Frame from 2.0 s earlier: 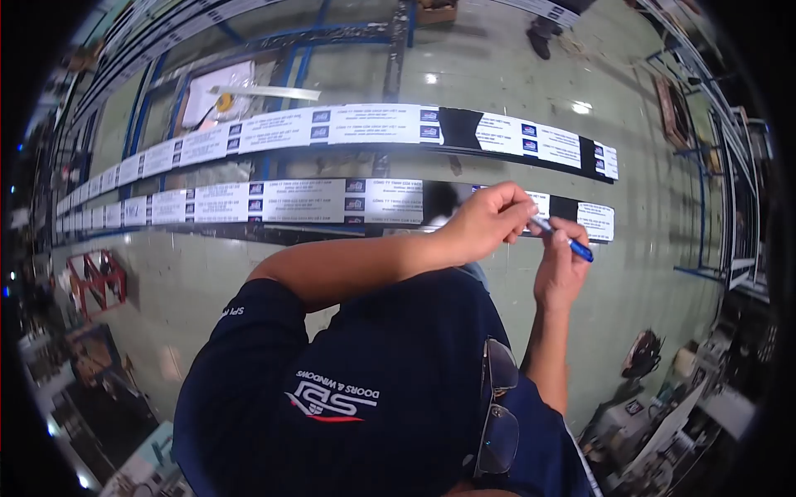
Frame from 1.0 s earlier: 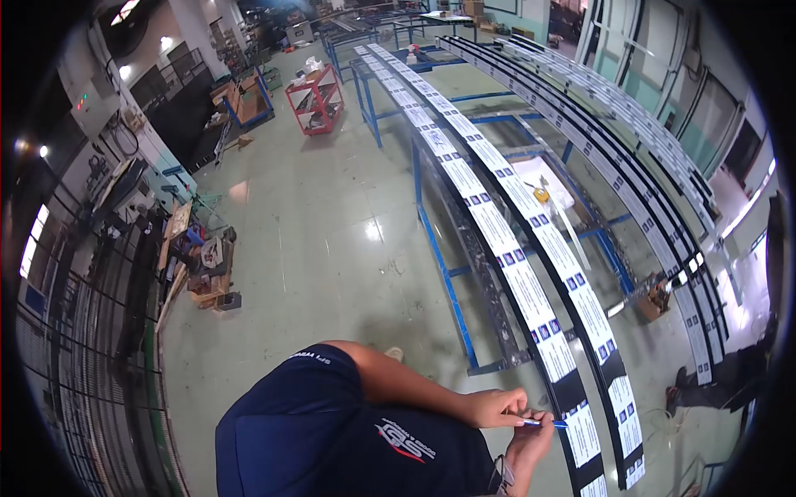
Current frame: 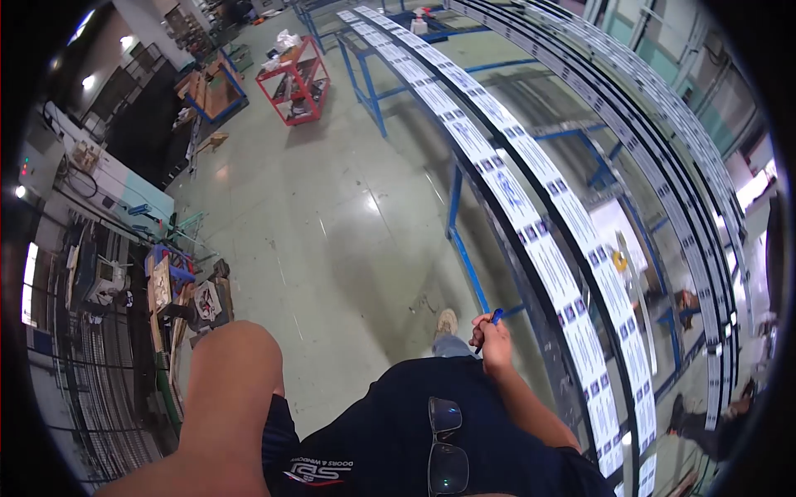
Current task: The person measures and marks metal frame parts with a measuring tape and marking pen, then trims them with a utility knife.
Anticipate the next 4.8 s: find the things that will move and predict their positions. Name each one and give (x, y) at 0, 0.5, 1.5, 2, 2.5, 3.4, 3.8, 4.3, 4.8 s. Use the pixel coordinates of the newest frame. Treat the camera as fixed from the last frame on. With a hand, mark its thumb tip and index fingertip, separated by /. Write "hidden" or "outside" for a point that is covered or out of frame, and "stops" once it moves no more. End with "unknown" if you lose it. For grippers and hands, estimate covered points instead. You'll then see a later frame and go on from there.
blue marker pen: (491, 327) (415, 156) (357, 55) (363, 41) (380, 41) (377, 38) (371, 37) (369, 37) (366, 42)
right hand: (481, 321)/(476, 322) (406, 159)/(402, 161) (353, 55)/(352, 59) (357, 42)/(357, 45) (377, 42)/(376, 43) (375, 38)/(376, 40) (369, 37)/(371, 39) stops

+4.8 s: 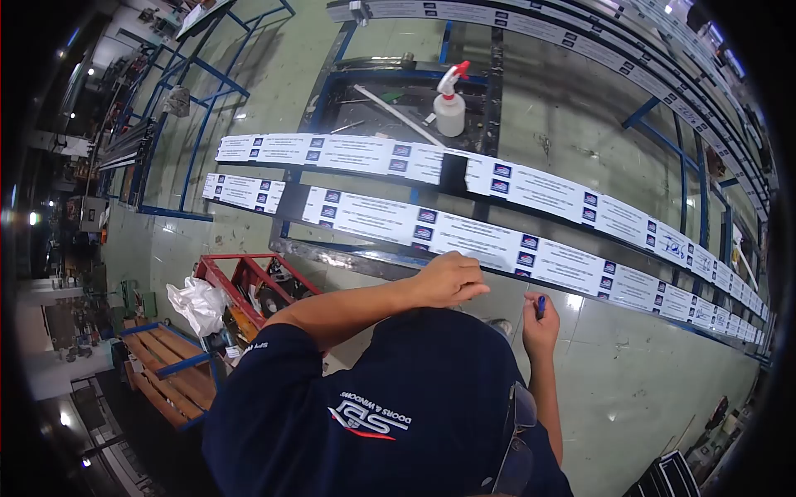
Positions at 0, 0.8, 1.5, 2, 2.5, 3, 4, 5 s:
blue marker pen: (541, 306) (609, 427) (665, 435) (664, 440) (663, 443) (714, 390) (616, 409) (361, 247)
yellow tape measure: hidden (733, 256) (733, 256) (735, 257) (732, 251) (760, 292) (543, 450) (362, 253)
left hand: (482, 289)/(477, 284) (598, 378)/(597, 378) (715, 384)/(718, 381) (738, 265)/(737, 253) (736, 260)/(734, 245) (767, 297)/(764, 294) (558, 458)/(549, 448) (343, 244)/(353, 240)
right hand: (529, 301)/(528, 296) (611, 422)/(611, 418) (667, 431)/(666, 429) (617, 454)/(614, 454) (663, 440)/(660, 440) (714, 386)/(714, 384) (601, 421)/(605, 415) (352, 272)/(359, 245)

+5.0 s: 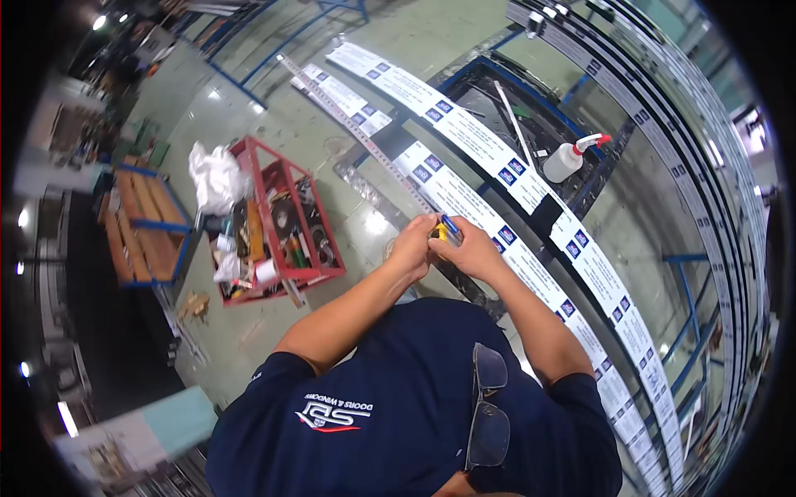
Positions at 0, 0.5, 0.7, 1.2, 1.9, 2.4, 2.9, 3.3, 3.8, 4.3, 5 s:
blue marker pen: (451, 229) (476, 225) (475, 217) (483, 228) (490, 242) (484, 223) (483, 224) (484, 226) (483, 225) (507, 198) (537, 189)
yellow tape measure: (440, 232) (430, 190) (426, 183) (446, 195) (429, 173) (426, 158) (427, 159) (428, 159) (428, 161) (447, 133) (497, 131)
left hand: (432, 214)/(442, 216) (383, 135)/(387, 138) (380, 134)/(383, 137) (386, 144)/(388, 151) (349, 119)/(357, 116) (346, 106)/(349, 105) (346, 107)/(349, 106) (347, 109)/(349, 106) (352, 114)/(354, 109) (370, 86)/(371, 85) (403, 84)/(405, 79)
right hand: (432, 245)/(446, 224) (462, 235)/(474, 214) (461, 228)/(475, 210) (473, 240)/(483, 220) (481, 252)/(492, 238) (477, 232)/(486, 220) (473, 234)/(485, 222) (474, 235)/(487, 224) (473, 235)/(487, 225) (500, 210)/(509, 196) (528, 200)/(539, 187)

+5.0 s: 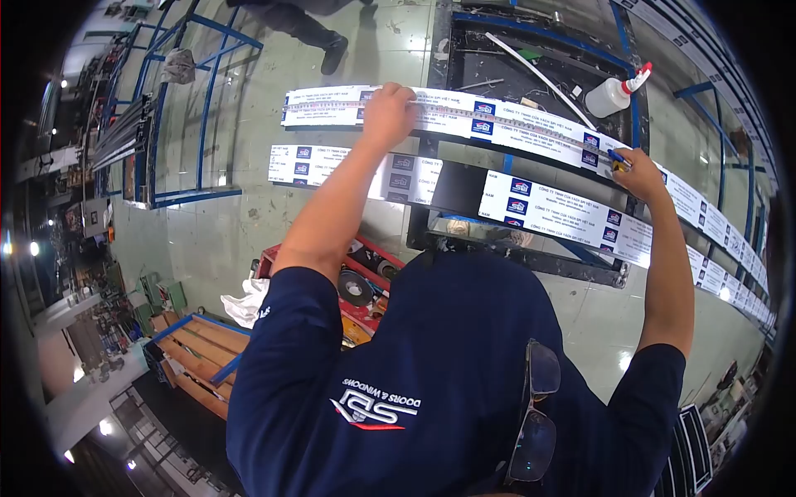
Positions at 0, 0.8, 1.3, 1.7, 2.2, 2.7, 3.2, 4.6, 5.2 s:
blue marker pen: (618, 158) (617, 157) (617, 158) (618, 158) (619, 206) (534, 248) (557, 216) (465, 135) (459, 131)
yellow tape measure: (618, 165) (618, 166) (619, 167) (620, 167) (622, 222) (534, 269) (561, 230) hidden (559, 227)
left hand: (416, 107)/(413, 99) (460, 122)/(441, 101) (456, 123)/(440, 102) (454, 121)/(439, 102) (429, 128)/(426, 120) (464, 226)/(467, 213) (447, 150)/(450, 133) (445, 135)/(450, 119) (445, 130)/(447, 119)
right hand: (618, 176)/(617, 153) (616, 175)/(616, 152) (615, 175)/(615, 153) (614, 175)/(614, 153) (618, 227)/(617, 206) (527, 274)/(525, 237) (549, 223)/(570, 194) (471, 142)/(476, 134) (471, 133)/(474, 129)

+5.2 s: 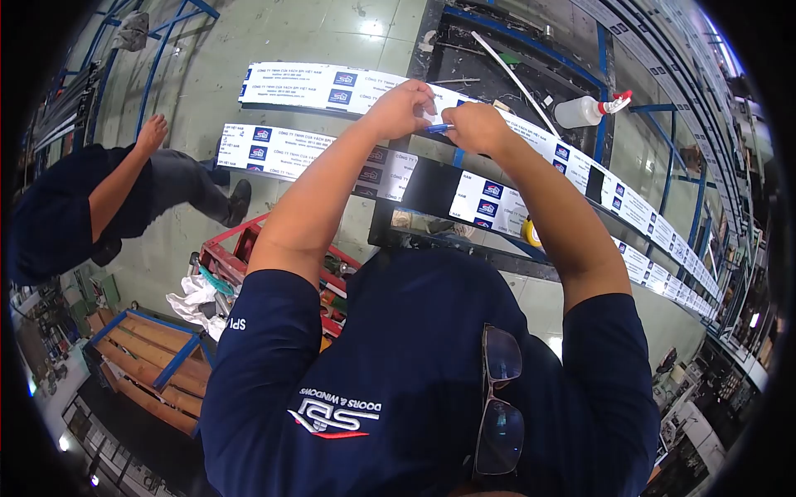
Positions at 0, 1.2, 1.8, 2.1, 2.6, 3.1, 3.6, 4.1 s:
blue marker pen: (439, 128) (445, 119) (427, 142) (429, 139) (464, 145) (457, 134) (454, 130) (446, 133)
left hand: (425, 125)/(430, 114) (426, 123)/(430, 111) (427, 125)/(430, 112) (427, 127)/(430, 113) (445, 134)/(449, 130) (443, 129)/(449, 123) (448, 134)/(447, 126) (438, 130)/(442, 124)
right hand: (453, 132)/(454, 128) (458, 125)/(456, 117) (442, 134)/(445, 130) (444, 134)/(446, 125) (476, 152)/(484, 138) (456, 145)/(467, 131) (456, 140)/(462, 133) (450, 143)/(460, 130)

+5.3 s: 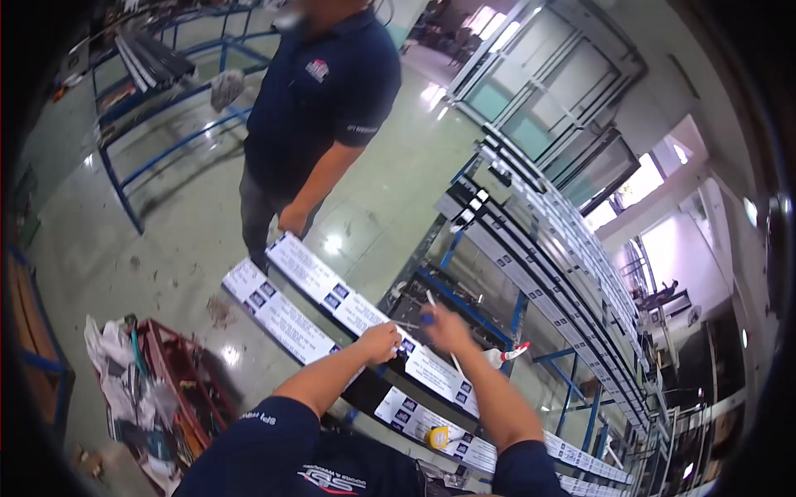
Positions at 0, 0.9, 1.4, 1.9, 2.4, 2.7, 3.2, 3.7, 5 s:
blue marker pen: (428, 318) (484, 82) (454, 195) (402, 350) (401, 355) (405, 352) (403, 351) (410, 345) (411, 339)
left hand: (394, 355)/(397, 347) (398, 352)/(397, 351) (399, 347)/(395, 349) (396, 350)/(397, 346) (397, 347)/(401, 339) (394, 351)/(393, 349) (400, 346)/(398, 346) (402, 352)/(395, 349) (406, 338)/(407, 333)
right hand: (426, 325)/(427, 308) (503, 91)/(508, 58) (444, 205)/(454, 194) (395, 361)/(405, 352) (405, 361)/(410, 354) (401, 357)/(408, 346) (405, 356)/(409, 351) (407, 349)/(415, 350) (405, 349)/(414, 341)

